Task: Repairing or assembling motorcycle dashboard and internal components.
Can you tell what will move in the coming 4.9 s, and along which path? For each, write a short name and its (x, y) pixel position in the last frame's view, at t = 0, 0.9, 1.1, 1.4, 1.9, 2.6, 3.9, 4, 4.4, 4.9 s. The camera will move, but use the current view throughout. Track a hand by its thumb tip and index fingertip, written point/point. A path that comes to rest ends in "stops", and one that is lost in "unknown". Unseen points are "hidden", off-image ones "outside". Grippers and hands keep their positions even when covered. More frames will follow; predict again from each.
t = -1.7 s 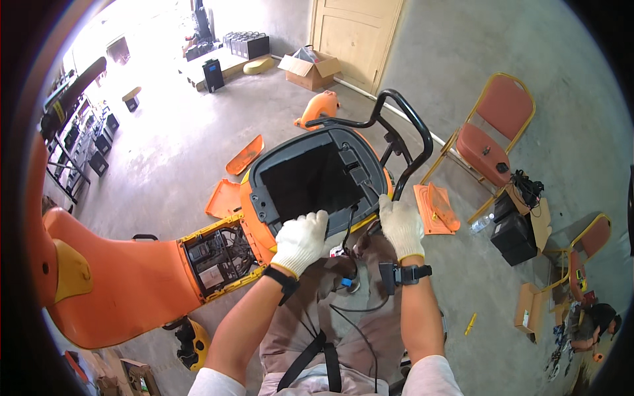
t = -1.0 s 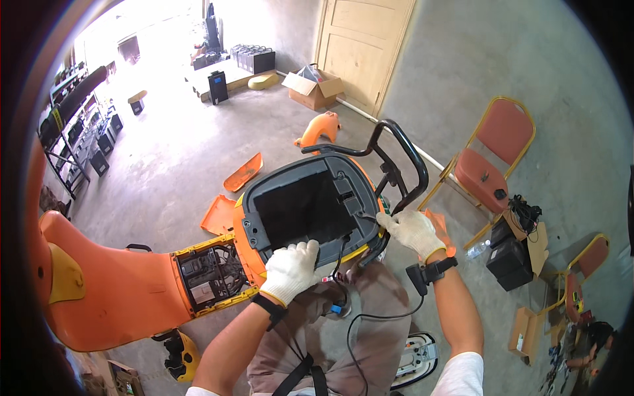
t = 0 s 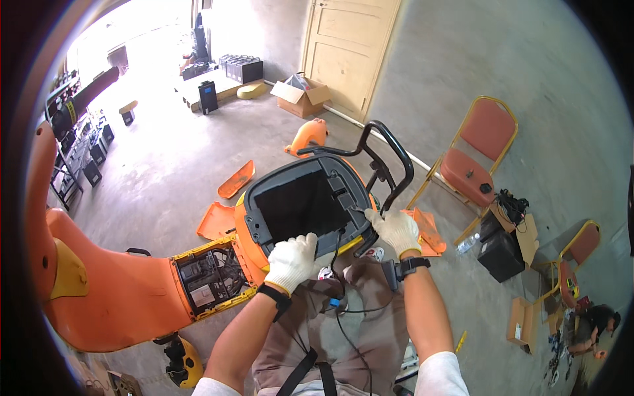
L-shaped metal socket wrench: (360, 210) (359, 213) (366, 190) (344, 181) (340, 183) hidden (327, 173) stops
right hand: (367, 214)/(386, 225) (371, 213)/(382, 230) (371, 195)/(373, 216) (356, 183)/(356, 201) (347, 187)/(347, 208) (332, 175)/(327, 174) (337, 177)/(338, 168) (335, 176)/(335, 168) stops

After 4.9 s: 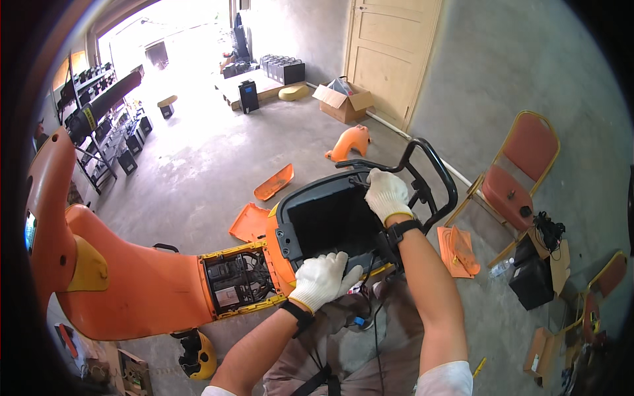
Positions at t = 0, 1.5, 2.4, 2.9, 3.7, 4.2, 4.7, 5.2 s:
left hand: (359, 270)/(339, 264) (329, 243)/(338, 246) (330, 244)/(340, 251) (330, 246)/(340, 251) (327, 246)/(337, 251) stops

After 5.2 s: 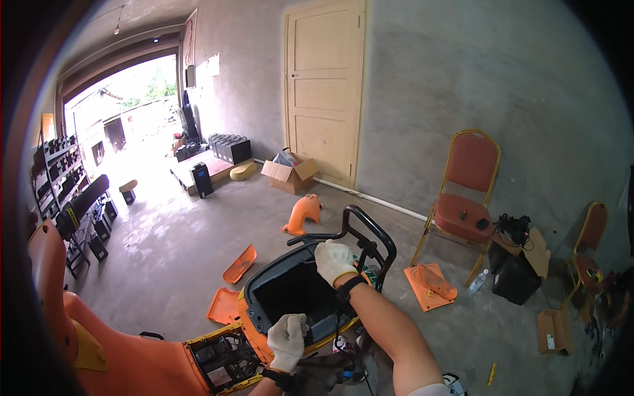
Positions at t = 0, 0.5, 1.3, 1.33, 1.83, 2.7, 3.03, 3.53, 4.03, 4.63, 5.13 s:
L-shaped metal socket wrench: (310, 261) (313, 265) (312, 265) (312, 266) (313, 264) (316, 264) (318, 264) (317, 265) (317, 266) (315, 268) (329, 258)

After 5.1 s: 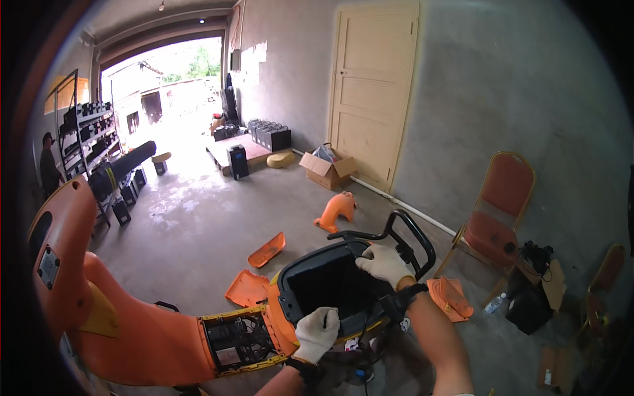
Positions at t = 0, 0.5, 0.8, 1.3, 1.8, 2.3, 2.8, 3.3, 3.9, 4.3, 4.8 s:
L-shaped metal socket wrench: (365, 257) (366, 263) (367, 261) (360, 263) (352, 266) hidden hidden hidden (366, 272) (366, 263) (367, 262)
left hand: (332, 311)/(333, 312) (343, 314)/(339, 315) (344, 316)/(339, 317) (344, 324)/(332, 328) (339, 321)/(331, 324) (327, 316)/(322, 312) (324, 314)/(319, 311) (324, 314)/(318, 312) (336, 315)/(322, 324) (340, 314)/(326, 326) (341, 317)/(327, 327)
right hand: (362, 263)/(368, 257) (374, 265)/(374, 281) (375, 265)/(376, 280) (343, 254)/(339, 260) (357, 273)/(355, 285) (368, 271)/(368, 275) (366, 269)/(369, 276) (364, 270)/(368, 276) (370, 276)/(370, 276) (374, 265)/(371, 280) (374, 263)/(373, 282)

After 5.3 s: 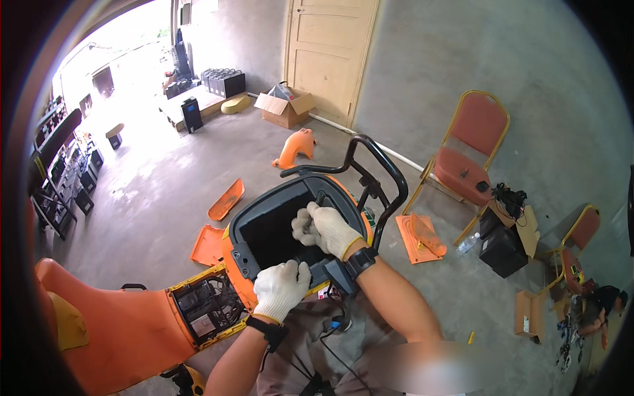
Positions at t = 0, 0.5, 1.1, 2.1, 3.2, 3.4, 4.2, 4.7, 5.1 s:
L-shaped metal socket wrench: (318, 201) (306, 212) (330, 198) (313, 224) (308, 219) (307, 222) (325, 222) (304, 231) (332, 201)
left hand: (304, 266)/(292, 278) (303, 264)/(292, 278) (304, 265)/(293, 278) (303, 266)/(292, 275) (285, 254)/(276, 257) (284, 257)/(280, 257) (304, 271)/(289, 278) (310, 276)/(291, 281) (310, 272)/(291, 280)
right hand: (311, 204)/(303, 216) (317, 220)/(311, 230) (338, 198)/(347, 218) (310, 237)/(312, 248) (306, 236)/(307, 244) (307, 238)/(308, 248) (321, 234)/(320, 236) (315, 245)/(316, 239) (340, 201)/(343, 211)

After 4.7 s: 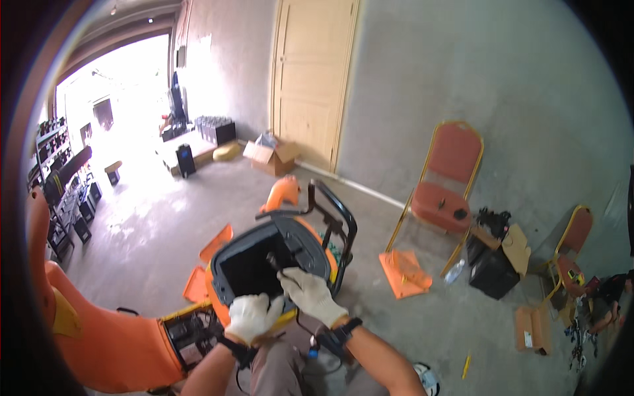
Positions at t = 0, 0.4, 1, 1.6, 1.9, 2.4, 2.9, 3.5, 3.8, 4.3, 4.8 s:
L-shaped metal socket wrench: (275, 265) (303, 240) (298, 240) (285, 241) (299, 252) (300, 240) (297, 243) (271, 241) (293, 248) (299, 240) (293, 242)
right hand: (285, 278)/(287, 273) (310, 239)/(315, 250) (305, 239)/(313, 258) (278, 245)/(269, 251) (308, 245)/(305, 256) (307, 242)/(311, 256) (301, 247)/(301, 263) (266, 254)/(259, 257) (302, 252)/(300, 258) (308, 240)/(312, 258) (291, 247)/(285, 259)

